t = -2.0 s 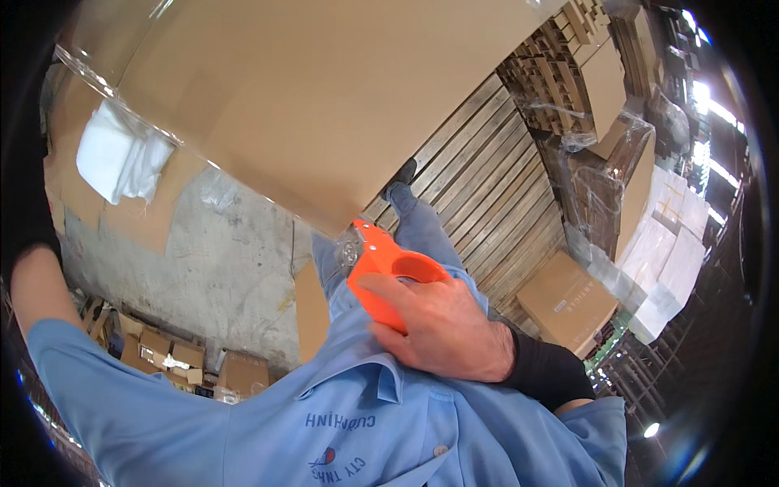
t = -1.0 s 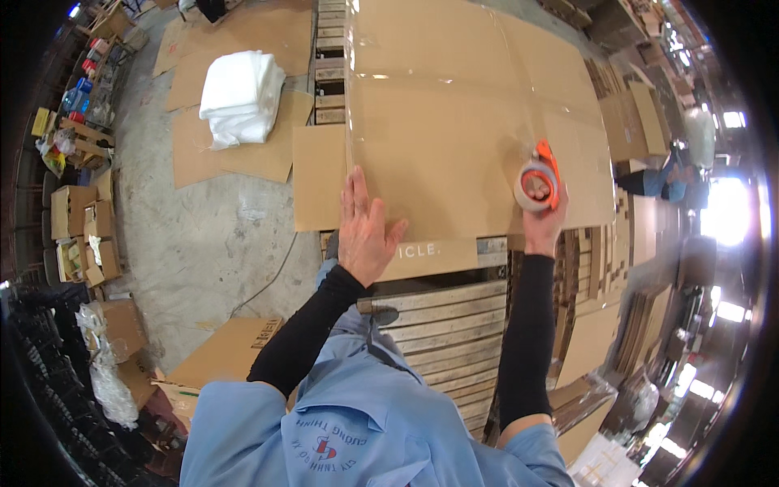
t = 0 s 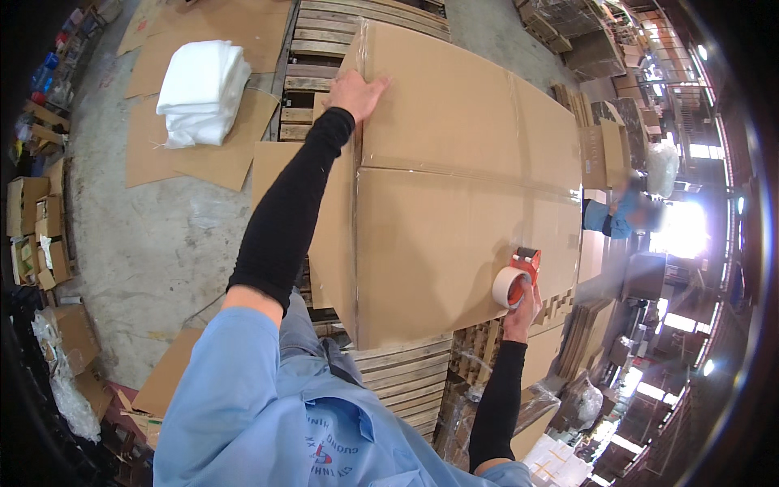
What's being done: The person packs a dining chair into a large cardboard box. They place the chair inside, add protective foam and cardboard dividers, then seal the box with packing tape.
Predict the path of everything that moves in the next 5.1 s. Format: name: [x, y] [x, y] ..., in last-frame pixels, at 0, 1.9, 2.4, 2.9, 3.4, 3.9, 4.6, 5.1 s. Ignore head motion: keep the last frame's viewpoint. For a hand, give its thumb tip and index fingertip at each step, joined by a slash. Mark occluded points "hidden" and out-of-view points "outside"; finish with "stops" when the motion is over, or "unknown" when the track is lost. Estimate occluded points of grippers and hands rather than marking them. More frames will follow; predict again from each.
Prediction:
orange packing tape dispenser: [516, 280] [517, 283] [515, 266] [509, 259] [505, 269] [502, 286] [498, 288] [491, 277]
large ARTICLE cardboard box: [463, 189] [463, 189] [463, 189] [463, 189] [463, 189] [463, 189] [447, 201] [456, 215]
left hand: [384, 77]/[355, 79] [363, 103]/[364, 78] [363, 329]/[346, 281] [339, 329]/[318, 298] [382, 324]/[369, 286] [381, 120]/[353, 87] [345, 13]/[340, 22] [342, 180]/[319, 142]
right hand: [525, 278]/[528, 269] [526, 282]/[527, 271] [523, 266]/[524, 255] [519, 260]/[519, 250] [511, 275]/[516, 260] [507, 291]/[513, 277] [502, 294]/[508, 280] [497, 285]/[503, 270]

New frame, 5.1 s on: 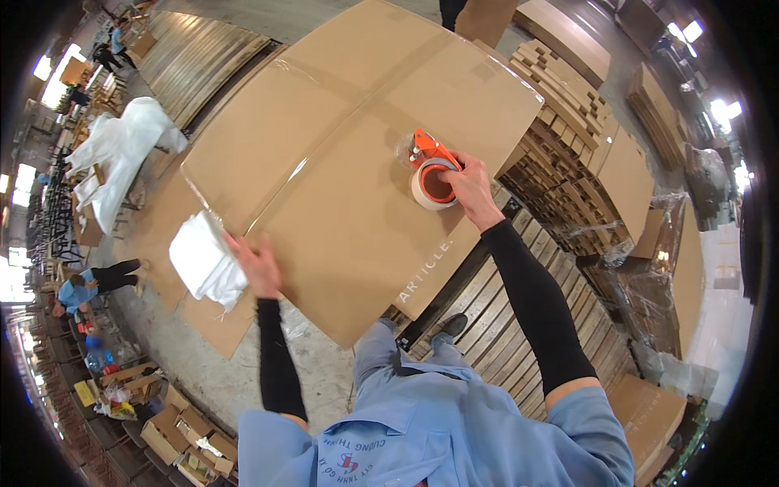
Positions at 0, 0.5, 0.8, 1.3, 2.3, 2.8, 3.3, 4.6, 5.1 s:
orange packing tape dispenser: [433, 173] [465, 179] [529, 289] [511, 339] [527, 300] [531, 266] [511, 264] [369, 233] [359, 223]
large ARTICLE cardboard box: [359, 164] [384, 168] [397, 182] [411, 183] [381, 169] [383, 174] [367, 160] [315, 173] [310, 164]
left hand: [263, 235]/[234, 230] [338, 313]/[326, 309] [334, 314]/[328, 319] [319, 328]/[316, 306] [389, 271]/[365, 264] [386, 263]/[357, 260] [313, 193]/[285, 192] unknown
right hand: [443, 174]/[440, 157] [471, 189]/[468, 172] [529, 292]/[525, 284] [513, 336]/[508, 330] [519, 300]/[518, 294] [523, 268]/[522, 252] [505, 257]/[504, 248] [369, 225]/[374, 219] [354, 214]/[358, 208]

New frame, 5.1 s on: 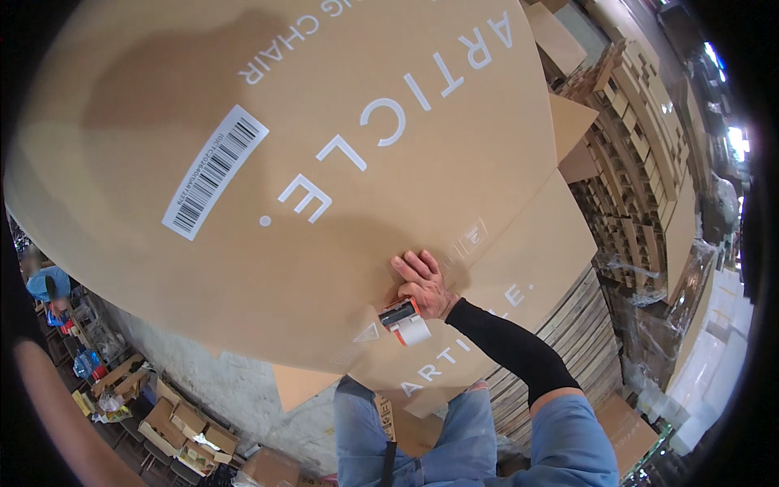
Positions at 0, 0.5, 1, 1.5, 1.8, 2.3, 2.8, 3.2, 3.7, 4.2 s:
orange packing tape dispenser: [404, 321] [378, 305] [290, 150] [417, 153] [628, 200] [480, 81] [478, 20] hidden hidden hidden
large ARTICLE cardboard box: [310, 183] [273, 142] [222, 96] [275, 118] [299, 121] [276, 68] [234, 26] hidden hidden hidden
foam-wrapped wooden dining chair: hidden hidden hidden hidden hidden [405, 148] [407, 121] outside hidden hidden
right hand: [395, 299]/[403, 291] [371, 280]/[376, 272] [281, 145]/[272, 129] [434, 128]/[398, 132] [619, 185]/[613, 183] [474, 73]/[467, 72] [458, 9]/[459, 10] unknown

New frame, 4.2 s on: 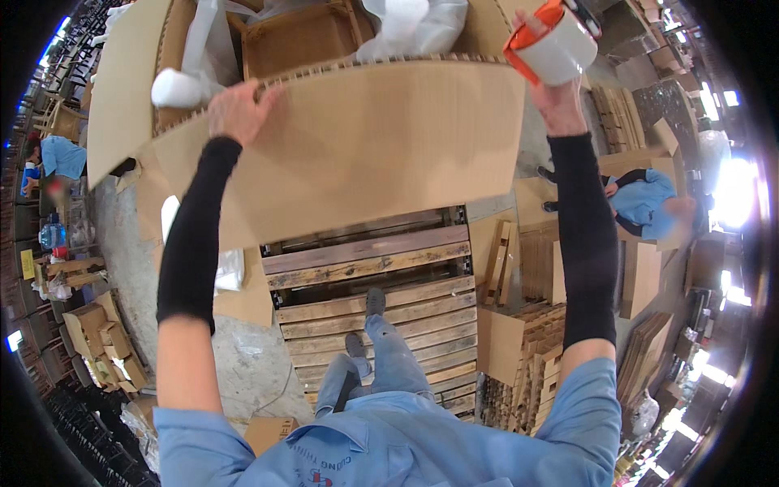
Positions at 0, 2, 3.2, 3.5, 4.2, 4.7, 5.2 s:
orange packing tape dispenser: [554, 43] [526, 72] [511, 61] [478, 39] [459, 20] [478, 40] [481, 36]
large ARTICLE cardboard box: [335, 122] [337, 67] [344, 54] [359, 11] outside [335, 3] [315, 15]
foam-wrapped wooden dining chair: [316, 37] [326, 104] [327, 100] outside [331, 18] outside [310, 33]
left hand: [277, 91]/[246, 100] [354, 88]/[351, 88] [338, 81]/[331, 85] outside [420, 8]/[418, 3] outside [207, 88]/[196, 92]
right hand: [530, 36]/[528, 14] [526, 55]/[527, 75] [500, 48]/[508, 72] [492, 30]/[474, 46] [452, 15]/[465, 21] [506, 36]/[480, 31] [478, 30]/[484, 30]

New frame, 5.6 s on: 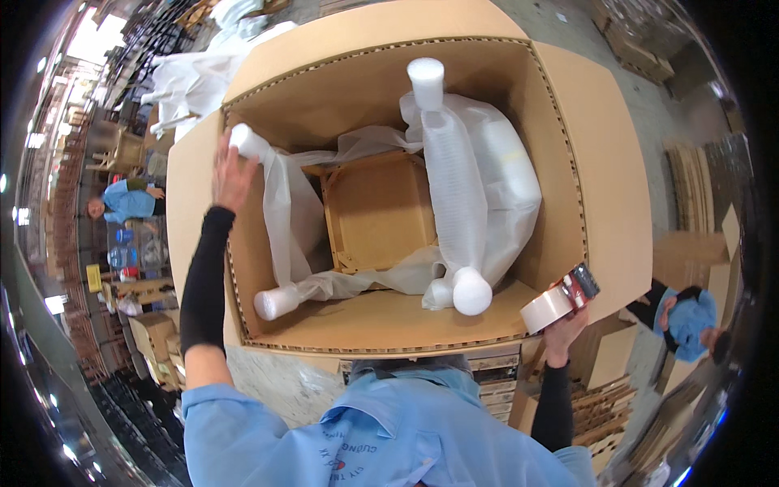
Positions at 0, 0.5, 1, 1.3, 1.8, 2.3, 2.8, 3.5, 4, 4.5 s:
orange packing tape dispenser: [559, 300] [559, 294] [554, 275] [564, 278] [572, 265] [486, 423] [412, 450] [437, 467] outside outside
large ARTICLE cardboard box: [402, 201] [398, 201] [391, 192] [395, 173] [416, 175] [419, 242] stops
foam-wrapped wooden dining chair: [392, 209] [395, 209] [408, 225] [428, 246] [461, 269] [513, 254] hidden hidden hidden hidden
left hand: [257, 160]/[239, 143] [300, 121]/[281, 105] [428, 93]/[426, 59] [491, 282]/[499, 254] [511, 294]/[524, 263] [474, 304]/[498, 282] [550, 373]/[575, 380] [573, 416]/[579, 409] [524, 455]/[532, 446] [524, 476]/[528, 468]
right hand: [562, 292]/[569, 278] [559, 291]/[571, 276] [561, 284]/[578, 271] [561, 281]/[580, 275] [569, 270]/[587, 262] [482, 425]/[492, 424] [416, 452]/[412, 451] [438, 467]/[434, 466] outside outside

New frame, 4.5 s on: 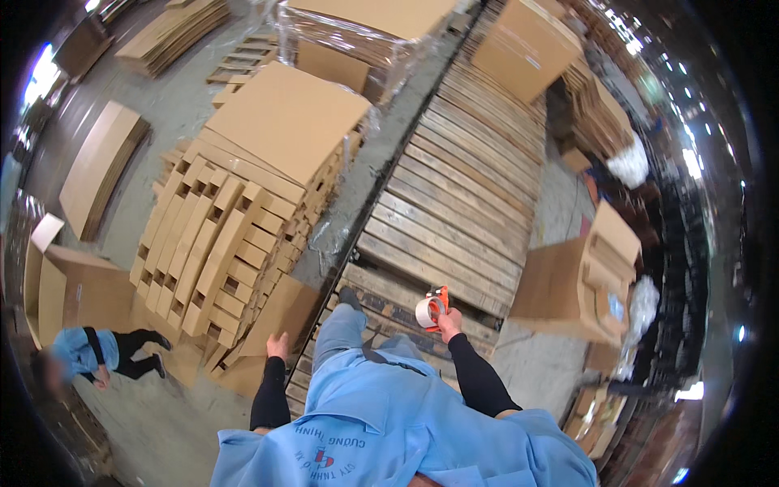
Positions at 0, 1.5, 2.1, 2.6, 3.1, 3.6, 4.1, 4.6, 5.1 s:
bunch of small blue-white packets: hidden hidden hidden hidden hidden hidden [595, 316] [608, 317] [603, 294]
left hand: [287, 329]/[282, 326] [526, 224]/[532, 226] [542, 195]/[538, 189] [540, 199]/[534, 194] [558, 210]/[554, 208] [561, 206]/[558, 205] [555, 205]/[553, 202] [557, 208]/[554, 204] [575, 221]/[573, 219]
right hand: [434, 311]/[439, 311] [375, 265]/[370, 265] [534, 300]/[529, 304] [574, 311]/[571, 314] [603, 311]/[605, 315] [594, 314]/[595, 318] [596, 312]/[596, 315] [610, 319]/[608, 319] [604, 299]/[602, 301]

